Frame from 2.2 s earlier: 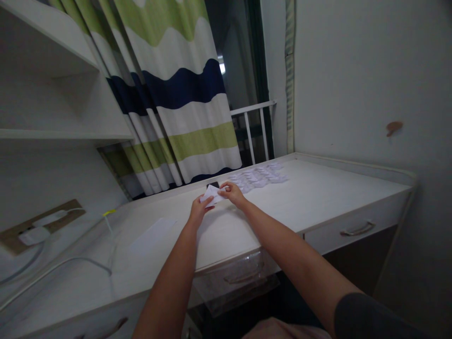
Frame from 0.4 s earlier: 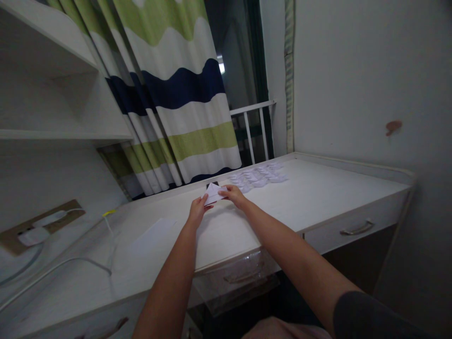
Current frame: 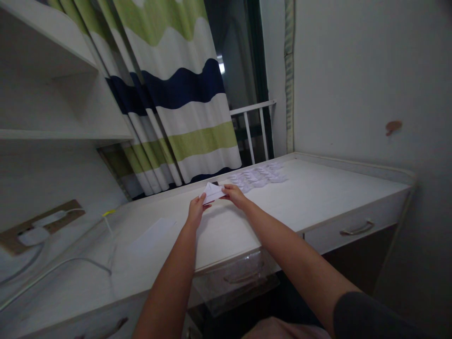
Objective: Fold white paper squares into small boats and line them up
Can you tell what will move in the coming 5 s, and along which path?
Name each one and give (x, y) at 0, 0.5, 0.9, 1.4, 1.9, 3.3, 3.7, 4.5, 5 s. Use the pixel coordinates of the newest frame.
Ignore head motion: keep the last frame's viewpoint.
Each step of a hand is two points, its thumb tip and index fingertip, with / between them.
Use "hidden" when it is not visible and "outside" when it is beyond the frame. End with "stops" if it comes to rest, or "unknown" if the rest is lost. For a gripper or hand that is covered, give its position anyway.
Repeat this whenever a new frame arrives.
folded white paper: (213, 193) (212, 194) (214, 195) (214, 196) (214, 197) (216, 199) (217, 199) stops
left hand: (206, 194)/(209, 195) (204, 195)/(205, 191) (211, 198)/(211, 194) stops

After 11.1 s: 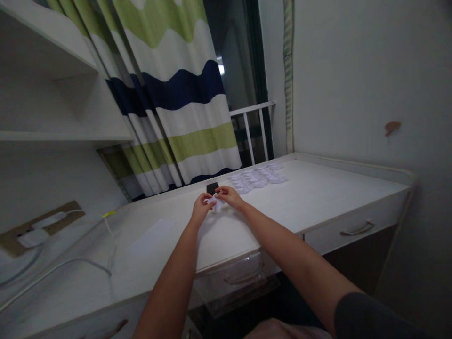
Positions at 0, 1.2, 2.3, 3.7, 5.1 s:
right hand: (214, 197)/(214, 194) (216, 193)/(217, 195) (215, 202)/(217, 204) (214, 203)/(217, 204) (216, 198)/(217, 196)

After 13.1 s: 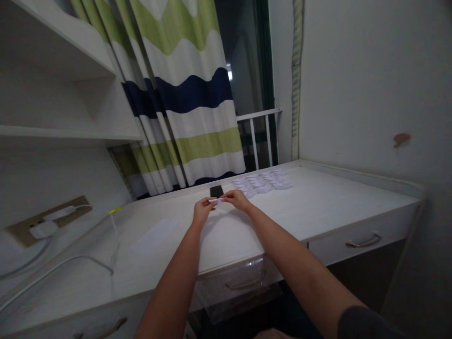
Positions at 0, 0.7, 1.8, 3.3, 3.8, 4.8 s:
left hand: (218, 202)/(217, 199) (219, 202)/(215, 203) (217, 198)/(220, 198) (217, 204)/(215, 197) (215, 200)/(215, 199) (226, 208)/(224, 209)

